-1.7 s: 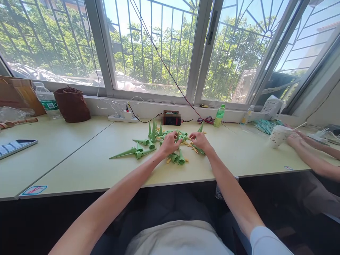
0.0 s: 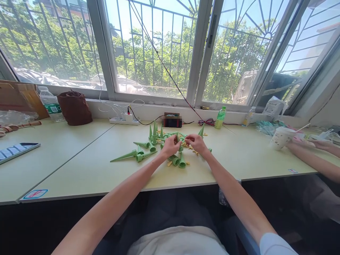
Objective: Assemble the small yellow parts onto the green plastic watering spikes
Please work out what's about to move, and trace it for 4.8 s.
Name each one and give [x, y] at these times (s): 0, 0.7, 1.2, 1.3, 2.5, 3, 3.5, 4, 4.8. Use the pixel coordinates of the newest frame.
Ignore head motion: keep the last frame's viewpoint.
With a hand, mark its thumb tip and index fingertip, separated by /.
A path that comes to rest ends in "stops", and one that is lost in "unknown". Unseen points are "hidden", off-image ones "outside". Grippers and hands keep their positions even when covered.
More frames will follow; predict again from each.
right hand: [184, 140]/[185, 141] [183, 140]/[185, 142] [182, 142]/[183, 144] [182, 141]/[185, 146] [182, 142]/[184, 146] [182, 141]/[187, 148] [183, 143]/[184, 146] [182, 142]/[186, 147] [182, 141]/[188, 146]

